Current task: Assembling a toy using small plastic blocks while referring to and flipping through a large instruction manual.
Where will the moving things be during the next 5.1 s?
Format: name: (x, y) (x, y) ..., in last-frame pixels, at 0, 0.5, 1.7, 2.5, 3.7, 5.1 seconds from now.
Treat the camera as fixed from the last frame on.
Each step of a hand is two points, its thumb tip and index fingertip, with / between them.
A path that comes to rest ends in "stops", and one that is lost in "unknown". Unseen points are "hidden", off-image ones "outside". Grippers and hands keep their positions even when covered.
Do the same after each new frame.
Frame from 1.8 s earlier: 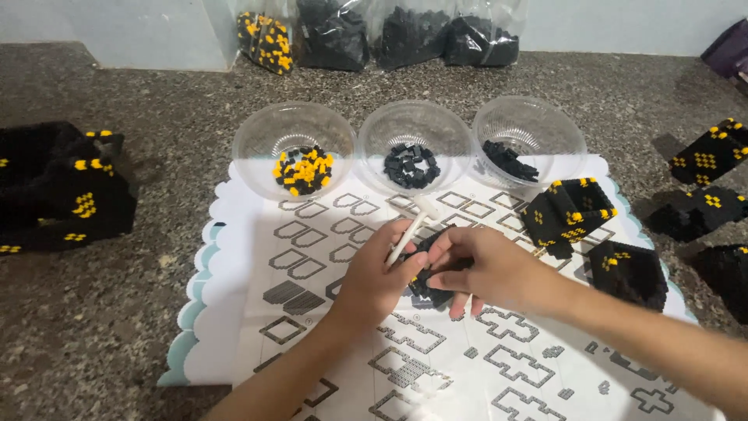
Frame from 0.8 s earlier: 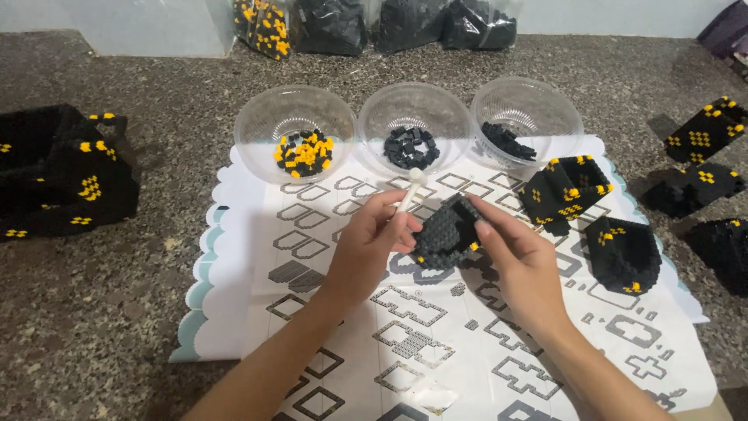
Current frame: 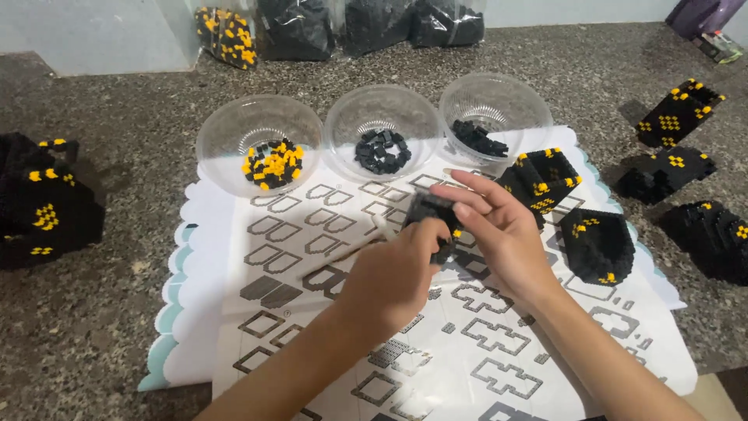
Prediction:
small white plastic hammer: (349, 251) (349, 251) (349, 251) hidden (409, 218) (398, 190)
black shield-shaped block section: (432, 222) (430, 225) (442, 218) (439, 227) (439, 243) (440, 231)
left hand: (431, 262)/(439, 229) (439, 271)/(435, 238) (452, 264)/(454, 216) (405, 227)/(403, 208) (388, 221)/(401, 227) (385, 197)/(393, 206)
right hand: (461, 210)/(456, 173) (473, 192)/(448, 172) (471, 189)/(437, 190) (471, 198)/(448, 187) (457, 213)/(450, 204) (435, 256)/(452, 187)

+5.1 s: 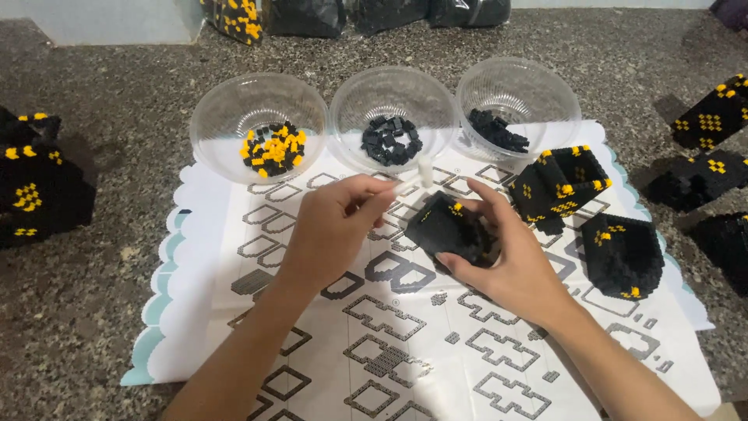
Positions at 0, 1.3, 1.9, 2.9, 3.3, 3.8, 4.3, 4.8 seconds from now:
small white plastic hammer: (406, 186) (456, 212) (454, 216) (385, 238) (355, 247) stops
black shield-shaped block section: (449, 232) (452, 242) (453, 240) (468, 202) (463, 210) (455, 219) (465, 233) (471, 244)
left hand: (390, 193)/(399, 203) (429, 226)/(436, 213) (428, 229)/(433, 220) (411, 199)/(413, 179) (470, 248)/(433, 239) (468, 245)/(435, 236) (454, 245)/(443, 225) (454, 291)/(432, 190)
right hand: (442, 260)/(465, 184) (431, 266)/(457, 178) (432, 267)/(454, 181) (453, 253)/(525, 166) (454, 263)/(507, 194) (446, 274)/(492, 198) (434, 271)/(490, 182) (467, 312)/(512, 210)

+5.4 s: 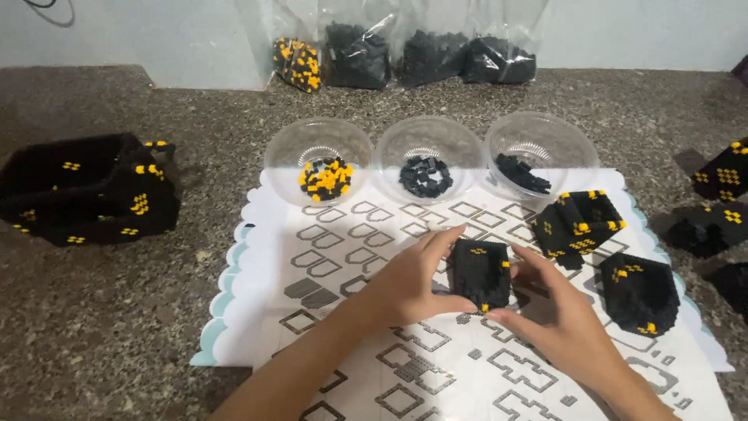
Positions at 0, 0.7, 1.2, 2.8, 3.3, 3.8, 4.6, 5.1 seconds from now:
black shield-shaped block section: (480, 272) (518, 263) (559, 253) (688, 228) stops
tall black and yellow block section: (577, 226) (577, 226) (601, 218) (742, 192) stops
black shield-shaped block section: (639, 294) (639, 294) (666, 290) outside stops
large paper instruction manual: (462, 327) (462, 327) (462, 327) hidden (453, 247) (463, 251) (462, 250) (465, 161)
left hand: (473, 311)/(462, 229) (319, 272)/(339, 256) (324, 320)/(334, 294) unknown
right hand: (492, 315)/(508, 245) (510, 296)/(513, 254) (543, 287)/(564, 253) (701, 351)/(681, 309) (709, 325)/outside (699, 312)/(723, 277) (658, 309)/(669, 289) outside

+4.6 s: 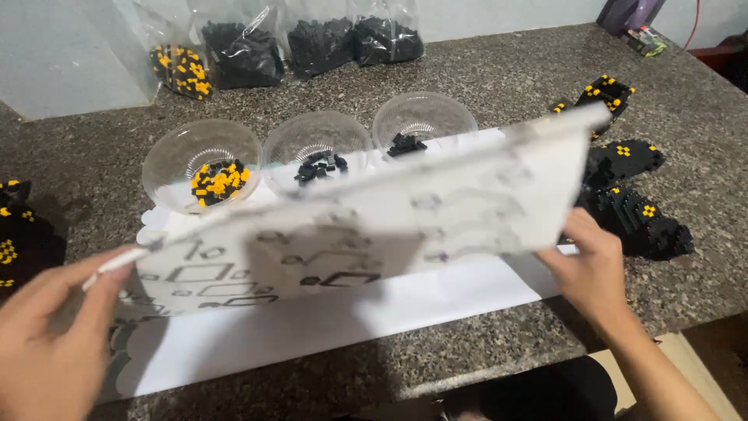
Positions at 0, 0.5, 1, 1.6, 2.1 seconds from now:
large paper instruction manual: (356, 228) (353, 142) (281, 199) (304, 252) (304, 228)
right hand: (530, 244)/(535, 225) (595, 204)/(606, 185) (498, 211)/(484, 214) (480, 237)/(482, 245) (488, 255)/(480, 239)

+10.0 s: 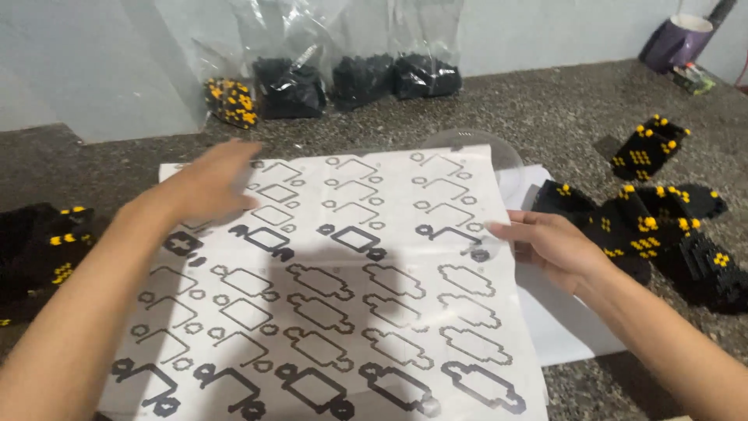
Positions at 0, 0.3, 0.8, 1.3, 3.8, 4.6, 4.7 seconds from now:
large paper instruction manual: (327, 275) (330, 270) (326, 286) (330, 251) (382, 333) (380, 389) (380, 389)
left hand: (261, 205)/(260, 149) (284, 205)/(292, 145) (282, 175)/(282, 152) (233, 120)/(240, 121) outside outside outside
right hand: (490, 226)/(486, 221) (497, 219)/(490, 207) (492, 217)/(483, 215) (508, 237)/(495, 230) (613, 309)/(586, 295) (616, 355)/(568, 372) (618, 344)/(571, 353)

